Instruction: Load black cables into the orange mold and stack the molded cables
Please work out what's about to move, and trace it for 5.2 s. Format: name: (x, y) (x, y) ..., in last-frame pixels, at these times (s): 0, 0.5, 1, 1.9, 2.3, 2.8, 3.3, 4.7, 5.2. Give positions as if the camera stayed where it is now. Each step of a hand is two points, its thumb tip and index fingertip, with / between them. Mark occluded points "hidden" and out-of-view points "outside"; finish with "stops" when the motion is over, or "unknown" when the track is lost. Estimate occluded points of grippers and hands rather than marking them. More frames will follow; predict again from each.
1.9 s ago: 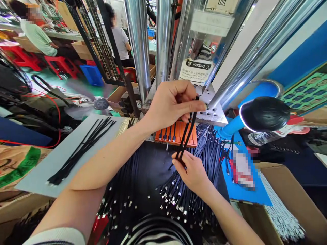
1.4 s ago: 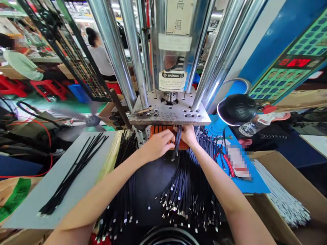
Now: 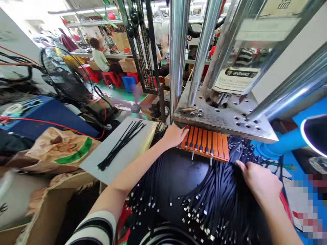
flat black cable: hidden (147, 155) (212, 172) (224, 148) (206, 155) hidden hidden (215, 144) (215, 144)
flat black cable: hidden (235, 188) (223, 176) (233, 158) (223, 151) (222, 143) hidden (222, 145) (222, 145)
left hand: (186, 130)/(184, 127) (167, 134)/(169, 134) (237, 155)/(225, 159) (216, 157)/(222, 156) (218, 169)/(223, 155) unknown
right hand: (234, 160)/(242, 170) (233, 166)/(232, 166) (223, 156)/(220, 168) (223, 131)/(226, 141) (220, 139)/(219, 138) (220, 141)/(224, 134) (215, 151)/(213, 149) unknown

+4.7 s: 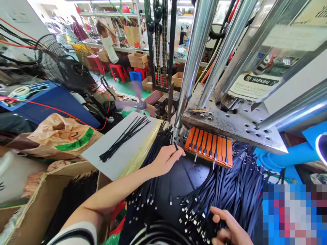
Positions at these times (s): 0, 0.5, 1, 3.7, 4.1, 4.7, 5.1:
flat black cable: (186, 171) (187, 168) (166, 172) (166, 172) (166, 172) hidden hidden
left hand: (182, 150)/(183, 157) (191, 147)/(190, 154) (219, 165)/(218, 164) unknown

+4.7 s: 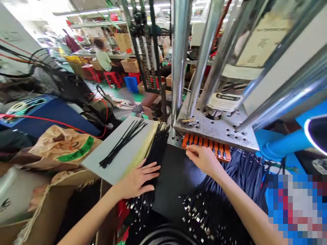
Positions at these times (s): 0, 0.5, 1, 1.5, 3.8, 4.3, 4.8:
flat black cable: hidden hidden (148, 154) (152, 160) hidden hidden (161, 148)
left hand: (153, 189)/(160, 176) (153, 143)/(149, 142) (151, 139)/(150, 139) (164, 137)/(162, 142) unknown
right hand: (187, 152)/(183, 152) (225, 165)/(232, 173) (233, 170)/(241, 180) (249, 168)/(251, 175) (263, 191)/(258, 189) (262, 188)/(256, 189) (265, 191)/(260, 189)

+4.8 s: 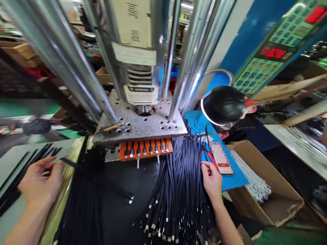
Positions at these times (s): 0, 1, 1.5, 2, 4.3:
flat black cable: (96, 178) (104, 188) (104, 188) (104, 188) (100, 186)
left hand: (66, 161)/(61, 161) (146, 131)/(135, 128) (146, 121)/(143, 113) (151, 129)/(153, 134) outside
right hand: (204, 165)/(201, 164) (154, 124)/(154, 120) (166, 120)/(165, 124) (175, 135)/(172, 133) (106, 192)/(108, 188)

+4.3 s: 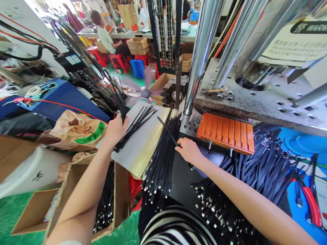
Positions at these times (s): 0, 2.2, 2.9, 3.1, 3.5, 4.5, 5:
flat black cable: (175, 141) (214, 121) stops
bunch of molded black cables: (121, 109) (134, 130) stops
flat black cable: hidden hidden (176, 149) (209, 149) (240, 151) (220, 139) (216, 131)
flat black cable: hidden hidden (241, 159) (232, 154) (240, 155) (218, 139) (220, 132)
right hand: (177, 147)/(177, 146) (239, 128)/(239, 130) (243, 156)/(237, 159) (232, 143)/(223, 146) (241, 134)/(236, 144) (223, 118)/(222, 122) (228, 120)/(224, 121)

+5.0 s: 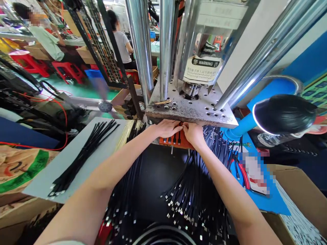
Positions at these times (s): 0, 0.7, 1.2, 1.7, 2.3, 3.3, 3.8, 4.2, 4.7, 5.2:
flat black cable: hidden hidden (137, 152) (193, 146) (195, 137) (184, 133) stops
flat black cable: hidden hidden (197, 161) (197, 150) (200, 145) (189, 135) stops
flat black cable: hidden hidden hidden hidden hidden hidden hidden hidden (138, 170) (166, 173)
flat black cable: hidden hidden hidden hidden hidden hidden hidden hidden (184, 182) (181, 166)
left hand: (182, 128)/(182, 125) (143, 132)/(138, 134) (151, 133)/(146, 136) (218, 139)/(197, 143) (198, 139)/(197, 131) unknown
right hand: (183, 126)/(181, 127) (206, 152)/(212, 159) (195, 160)/(193, 163) (191, 151)/(187, 157) (188, 125)/(190, 131) (188, 126)/(191, 127) (178, 160)/(180, 164) (182, 168)/(179, 161) (175, 175)/(179, 184) (179, 166)/(171, 166)

